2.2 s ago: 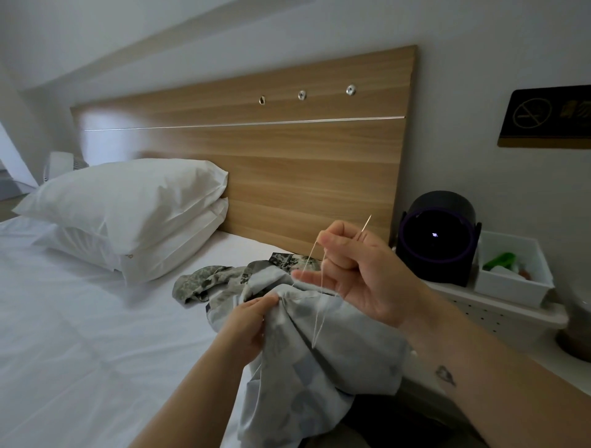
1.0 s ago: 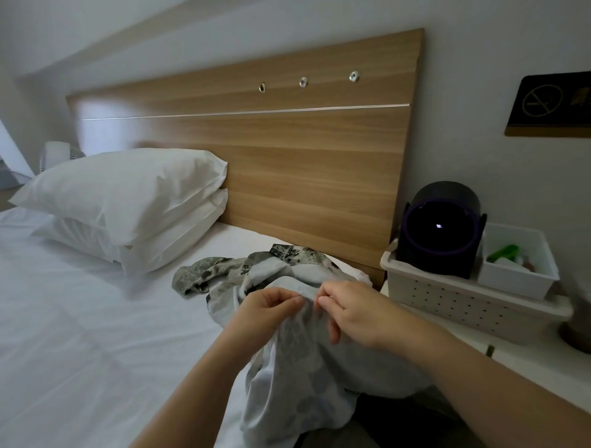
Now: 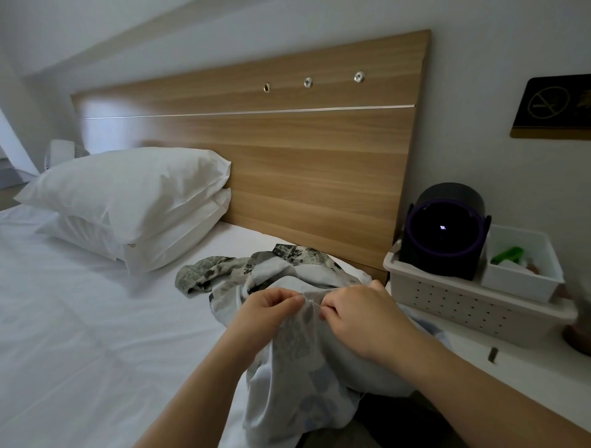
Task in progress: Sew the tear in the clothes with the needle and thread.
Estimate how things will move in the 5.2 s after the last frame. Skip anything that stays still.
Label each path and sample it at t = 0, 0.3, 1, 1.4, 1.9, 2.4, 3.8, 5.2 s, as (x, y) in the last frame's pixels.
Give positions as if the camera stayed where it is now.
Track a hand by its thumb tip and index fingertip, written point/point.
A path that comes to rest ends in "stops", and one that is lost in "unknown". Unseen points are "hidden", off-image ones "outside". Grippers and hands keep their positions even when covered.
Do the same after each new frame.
grey camouflage garment: (305, 344) (305, 344) (308, 339) (310, 337) (312, 334) (312, 335) (313, 341) (316, 341)
sewing needle with white thread: (316, 306) (314, 307) (305, 294) (312, 279) (344, 240) (365, 264) (332, 294) (333, 304)
left hand: (303, 295)/(306, 304) (304, 296)/(307, 305) (303, 281)/(308, 285) (312, 285)/(316, 292) (308, 291)/(313, 296) (301, 279)/(306, 283) (322, 303)/(321, 307) (335, 304)/(334, 311)
right hand: (317, 294)/(322, 318) (315, 295)/(325, 322) (307, 297)/(305, 295) (319, 269)/(317, 284) (331, 242)/(322, 255) (375, 259)/(367, 265) (340, 290)/(321, 289) (333, 309)/(331, 311)

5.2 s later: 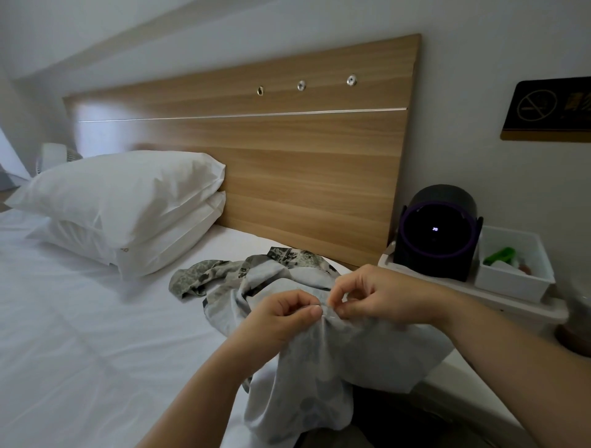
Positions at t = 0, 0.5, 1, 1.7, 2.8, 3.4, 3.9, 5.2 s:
grey camouflage garment: (309, 345) (310, 342) (304, 342) (297, 337) (298, 341) (294, 340) (299, 340) (301, 351)
sewing needle with white thread: (326, 308) (305, 314) (307, 296) (392, 257) (290, 295) (318, 321) (304, 287) (316, 311)
left hand: (329, 307)/(328, 315) (312, 303)/(317, 314) (309, 300)/(324, 308) (258, 291)/(272, 288) (284, 290)/(303, 293) (275, 287)/(280, 289) (287, 288)/(290, 296) (309, 306)/(312, 314)
right hand: (327, 312)/(324, 315) (330, 280)/(315, 271) (306, 293)/(308, 295) (391, 278)/(389, 267) (287, 289)/(289, 288) (313, 325)/(320, 322) (300, 298)/(303, 290) (319, 317)/(318, 332)

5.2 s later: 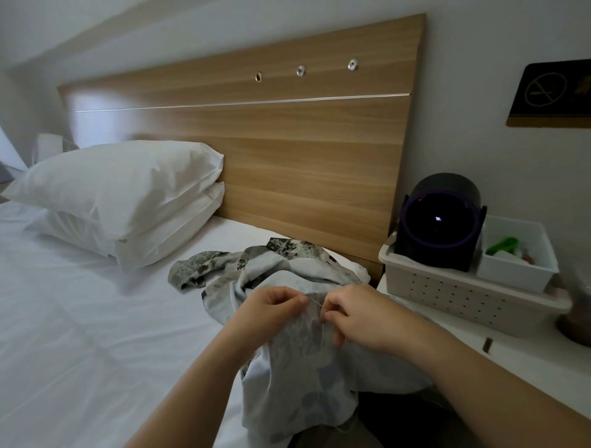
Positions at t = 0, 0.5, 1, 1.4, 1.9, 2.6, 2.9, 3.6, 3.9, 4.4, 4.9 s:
grey camouflage garment: (300, 342) (300, 340) (301, 338) (299, 337) (301, 336) (304, 335) (305, 332) (302, 329) (301, 332) (303, 336) (308, 337)
sewing needle with white thread: (316, 302) (316, 304) (306, 292) (306, 288) (303, 286) (337, 247) (372, 227) (391, 240) (297, 262) (315, 270) (327, 300)
left hand: (308, 297)/(311, 305) (308, 298)/(312, 305) (300, 289)/(305, 293) (301, 287)/(305, 291) (305, 288)/(311, 288) (305, 297)/(312, 297) (304, 294)/(310, 294) (273, 273)/(282, 266) (295, 285)/(305, 282) (318, 303)/(314, 308) (317, 303)/(317, 307)
right hand: (318, 307)/(317, 323) (319, 308)/(317, 324) (309, 295)/(310, 297) (309, 321)/(304, 310) (304, 300)/(299, 290) (330, 249)/(321, 262) (368, 236)/(359, 249) (389, 243)/(385, 252) (301, 261)/(299, 273) (323, 274)/(320, 284) (336, 294)/(327, 298)

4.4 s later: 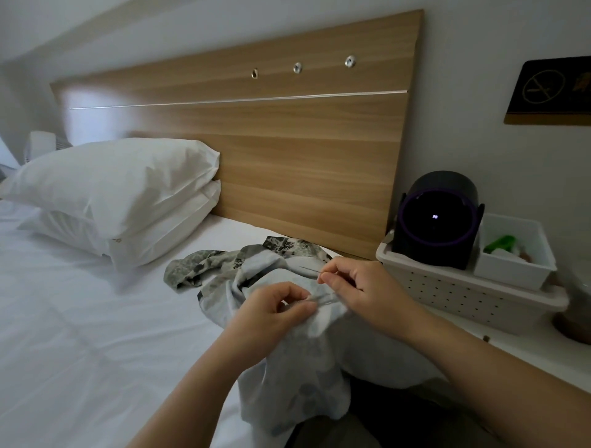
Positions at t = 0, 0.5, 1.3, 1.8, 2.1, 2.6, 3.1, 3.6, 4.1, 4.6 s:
grey camouflage garment: (300, 336) (305, 338) (305, 338) (309, 340) (308, 338) (306, 335) (300, 334) (290, 332) (295, 331) (287, 343)
sewing needle with white thread: (312, 270) (325, 299) (326, 304) (322, 306) (317, 298) (313, 287) (377, 206) (439, 157) (358, 208) (296, 312)
left hand: (316, 302)/(312, 308) (314, 302)/(314, 307) (309, 303)/(311, 309) (327, 309)/(324, 315) (321, 305)/(322, 309) (311, 293)/(315, 301) (286, 286)/(289, 294) (253, 299)/(247, 311) (257, 296)/(260, 304) (281, 297)/(282, 303)
right hand: (320, 273)/(317, 283) (334, 294)/(324, 297) (335, 301)/(330, 307) (324, 309)/(323, 307) (319, 294)/(313, 300) (322, 291)/(315, 289) (369, 208)/(369, 215) (428, 162)/(442, 167) (357, 210)/(362, 219) (292, 312)/(293, 319)

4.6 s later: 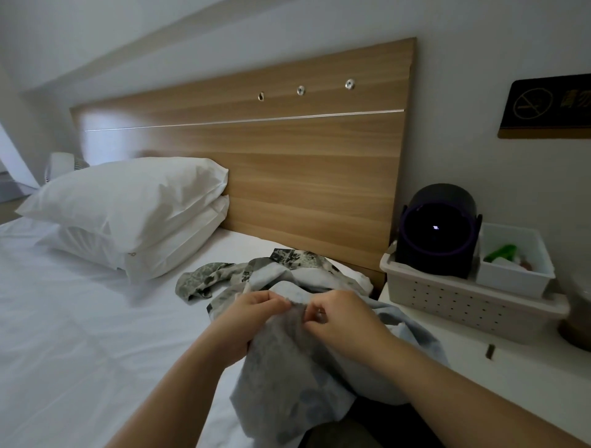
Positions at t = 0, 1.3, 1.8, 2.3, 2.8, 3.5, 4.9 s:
grey camouflage garment: (295, 349) (304, 343) (307, 345) (300, 350) (302, 349) (301, 346) (308, 338)
sewing needle with white thread: (304, 320) (329, 312) (336, 274) (317, 332) (316, 323) (307, 304) (363, 240)
left hand: (289, 305)/(290, 311) (299, 303)/(294, 311) (308, 313)/(307, 322) (305, 309)/(305, 312) (306, 304)/(307, 313) (297, 293)/(303, 301) (306, 290)/(305, 301)
right hand: (300, 319)/(301, 326) (320, 320)/(336, 317) (346, 270)/(330, 275) (316, 319)/(318, 340) (317, 316)/(318, 338) (310, 306)/(310, 308) (354, 246)/(348, 256)

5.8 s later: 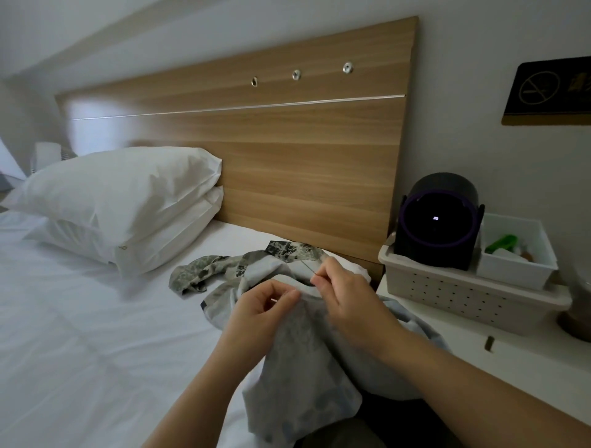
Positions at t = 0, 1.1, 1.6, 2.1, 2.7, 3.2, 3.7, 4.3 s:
grey camouflage garment: (300, 344) (304, 350) (314, 347) (319, 345) (319, 341) stops
sewing needle with white thread: (308, 268) (313, 285) (333, 245) (338, 240) (330, 254) (336, 290) (341, 304) (340, 304)
left hand: (298, 290)/(301, 302) (308, 305)/(310, 315) (332, 323)/(318, 310) (337, 318)/(323, 312) (315, 295)/(321, 309) (325, 300)/(327, 313) (321, 299)/(321, 310) (320, 299)/(321, 312)
right hand: (310, 273)/(314, 286) (320, 281)/(315, 288) (337, 239)/(332, 246) (343, 238)/(337, 245) (336, 250)/(331, 257) (342, 281)/(328, 293) (349, 300)/(336, 305) (344, 300)/(336, 306)

